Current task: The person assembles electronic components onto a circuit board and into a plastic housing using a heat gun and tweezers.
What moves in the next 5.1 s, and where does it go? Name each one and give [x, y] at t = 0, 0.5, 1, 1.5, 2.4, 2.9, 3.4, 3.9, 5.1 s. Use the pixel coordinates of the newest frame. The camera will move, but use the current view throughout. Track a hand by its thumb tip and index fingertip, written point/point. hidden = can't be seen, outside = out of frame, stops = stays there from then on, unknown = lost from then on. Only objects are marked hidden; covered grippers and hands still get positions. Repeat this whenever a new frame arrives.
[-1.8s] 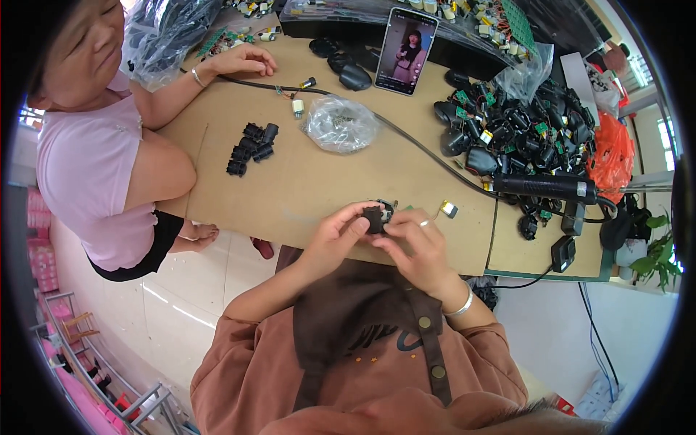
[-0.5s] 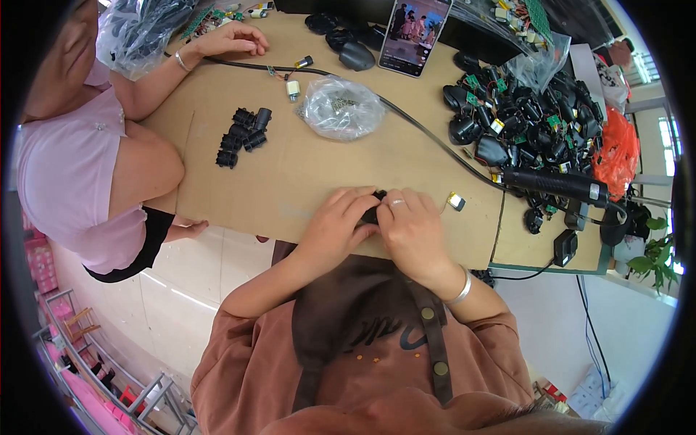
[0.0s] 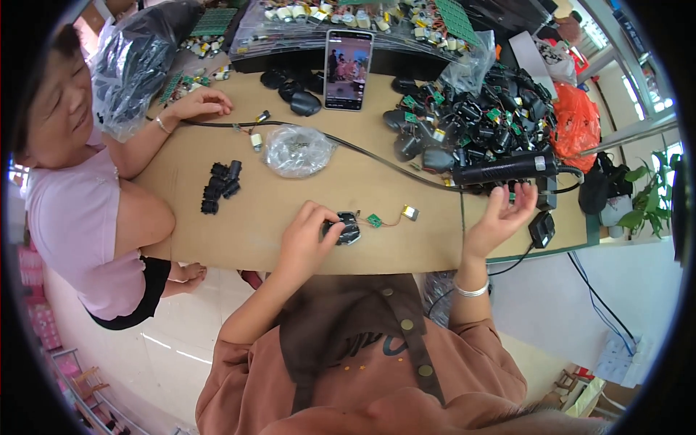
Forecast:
black electric screwdriver: [505, 170] [527, 163] [482, 148] [448, 188] [446, 207] [445, 205] [409, 196] [395, 194] [387, 202]
left hand: [339, 228]/[333, 218] [297, 152]/[299, 145] [305, 146]/[304, 144] [339, 176]/[340, 174] [360, 206]/[366, 205] [358, 211]/[364, 205] [346, 233]/[338, 222] stops
right hand: [495, 188]/[525, 181] [528, 150]/[544, 131] [482, 140]/[495, 96] [481, 187]/[482, 135] [489, 214]/[491, 152] [477, 215]/[482, 156] [396, 205]/[417, 152] [374, 203]/[396, 155] [364, 200]/[382, 172]

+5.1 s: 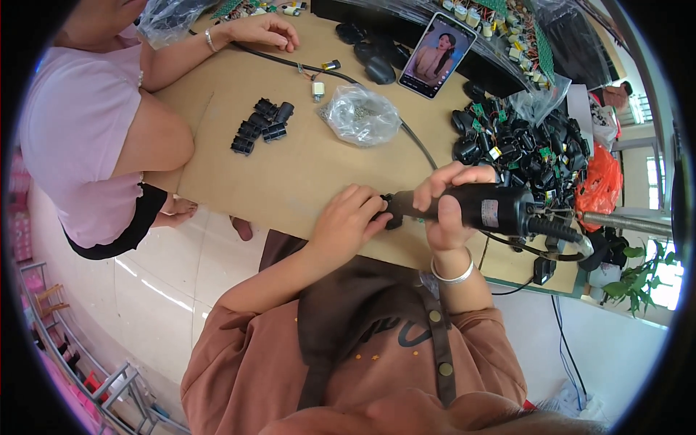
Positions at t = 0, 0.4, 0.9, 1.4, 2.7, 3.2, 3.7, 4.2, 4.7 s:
black electric screwdriver: [465, 207] [514, 229] [508, 220] [510, 220] [498, 256] [460, 236] [458, 232] [474, 240] [481, 255]
left hand: [386, 219]/[379, 207] [370, 150]/[366, 144] [357, 119]/[358, 114] [366, 106]/[368, 100] [389, 222]/[387, 199] [382, 229]/[389, 202] [383, 231]/[389, 202] [385, 230]/[386, 202] [384, 231]/[383, 222]
right hand: [446, 198]/[461, 174] [530, 234]/[542, 194] [520, 212]/[530, 187] [525, 212]/[532, 188] [523, 277]/[539, 225] [460, 251]/[485, 203] [460, 247]/[484, 201] [488, 258]/[503, 209] [499, 279]/[513, 223]

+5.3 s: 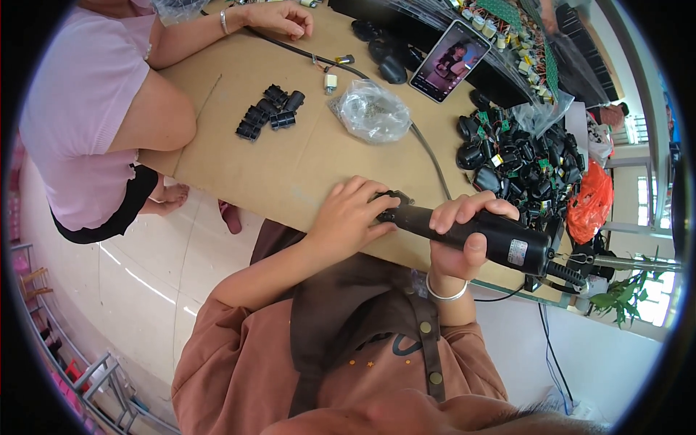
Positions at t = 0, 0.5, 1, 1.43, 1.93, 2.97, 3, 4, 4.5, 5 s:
black electric screwdriver: [474, 234] [467, 235] [461, 234] [464, 227] [519, 222] [518, 218] [517, 214] [539, 218] stops
black plastic housing with wired board: [391, 203] [391, 205] [392, 208] [390, 200] [419, 171] hidden hidden hidden hidden hidden
wired motor with circuit board and battery: [331, 78] [331, 78] [331, 78] [331, 78] [331, 78] [331, 78] [331, 78] [332, 86] [404, 229] [434, 215]
left hand: [387, 228]/[394, 202] [385, 229]/[393, 202] [385, 232]/[393, 204] [384, 223]/[393, 196] [419, 193]/[414, 158] [470, 125]/[471, 106] [430, 104]/[429, 87] [341, 94]/[343, 74] [402, 239]/[413, 223] [399, 148]/[404, 134]
right hand: [477, 243]/[496, 202] [461, 247]/[481, 205] [455, 244]/[473, 208] [450, 232]/[475, 192] [536, 213]/[540, 199] [524, 210]/[530, 184] [523, 205]/[527, 180] [499, 230]/[533, 230] [402, 239]/[405, 206] [432, 224]/[433, 203]

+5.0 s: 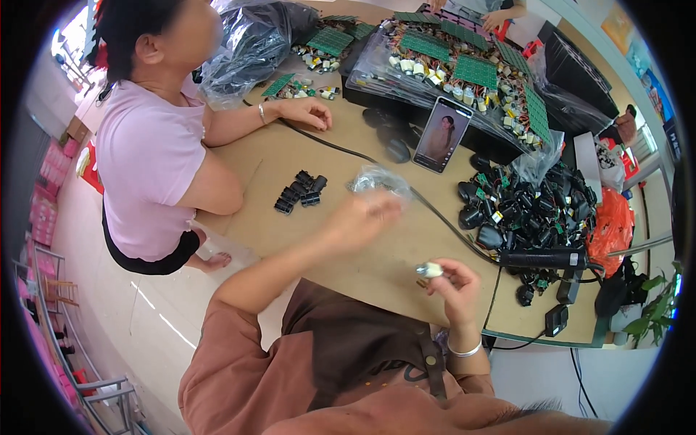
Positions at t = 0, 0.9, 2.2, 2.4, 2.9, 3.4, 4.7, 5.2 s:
black oval plastic housing: [398, 151] [398, 151] [397, 154] [397, 154] [391, 260] [379, 259] stops
wired motor with circuit board and battery: [431, 271] [455, 247] [446, 241] [449, 241] [464, 237] [448, 236] [388, 261] [384, 260]
left hand: [396, 218]/[401, 205] [110, 238]/[114, 195] [397, 162]/[397, 140] [396, 168]/[399, 142] [400, 275]/[400, 245] [372, 270]/[363, 235] [385, 277]/[382, 245] [383, 278]/[380, 246]
right hand: [429, 279]/[431, 261] [467, 248]/[453, 243] [455, 242]/[445, 240] [456, 242]/[447, 240] [474, 239]/[462, 232] [445, 244]/[448, 232] [393, 267]/[392, 256] [395, 272]/[391, 256]

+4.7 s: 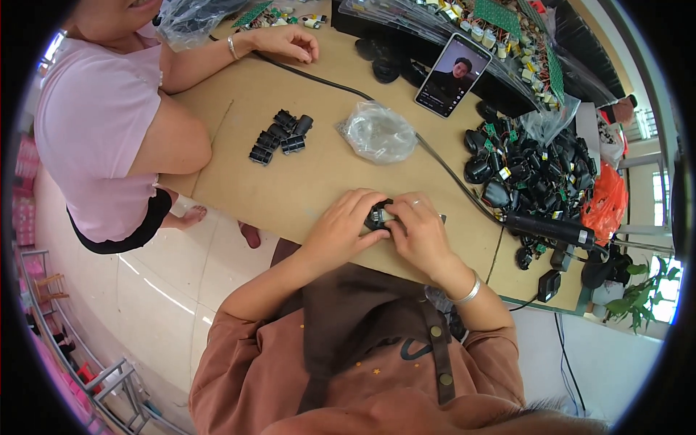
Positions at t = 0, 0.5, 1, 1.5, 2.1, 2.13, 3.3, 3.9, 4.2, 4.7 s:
wired motor with circuit board and battery: [386, 215] [383, 214] [382, 215] [381, 215] [408, 219] [409, 219] [423, 230] stops
small black plastic cover: hidden hidden hidden [310, 122] [375, 214] stops
left hand: [384, 234]/[382, 197] [381, 235]/[379, 199] [333, 185]/[328, 154] [306, 130]/[299, 119] [366, 214]/[372, 198] [371, 220]/[377, 205] [363, 236]/[367, 213] [375, 239]/[377, 218] [377, 240]/[380, 220] [374, 239]/[374, 214]
right hand: [392, 223]/[392, 211] [396, 229]/[392, 210] [427, 226]/[422, 205] [467, 226]/[466, 219] [423, 227]/[423, 218] [423, 227]/[423, 219] [383, 242]/[382, 218] [447, 197]/[450, 197] [453, 203]/[456, 202] [455, 236]/[454, 231]

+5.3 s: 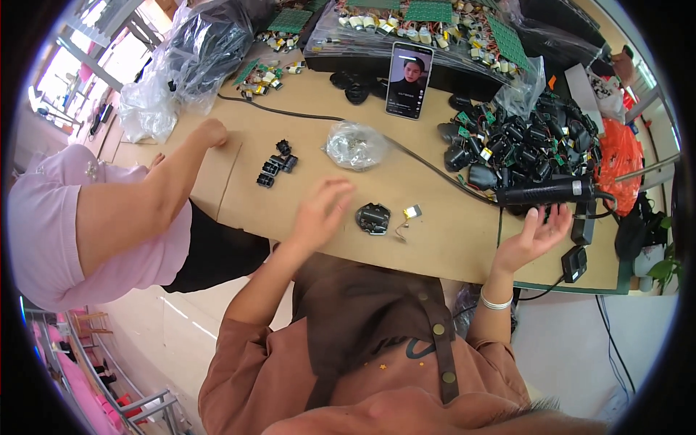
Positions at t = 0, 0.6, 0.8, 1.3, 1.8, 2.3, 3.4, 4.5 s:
black electric screwdriver: [544, 192] [557, 197] [553, 183] [488, 154] [487, 189] [489, 194] [485, 199] [480, 192]
left hand: [353, 204]/[353, 190] [354, 142]/[353, 141] [358, 134]/[355, 131] [358, 139]/[355, 134] [388, 200]/[392, 198] [392, 200]/[400, 201] [149, 48]/[158, 40] [128, 27]/[122, 32]
right hand: [537, 212]/[571, 214] [546, 183]/[564, 175] [575, 185]/[565, 145] [527, 163]/[506, 103] [516, 209]/[514, 150] [513, 207]/[511, 159] [500, 187]/[506, 158] [490, 179]/[493, 160]

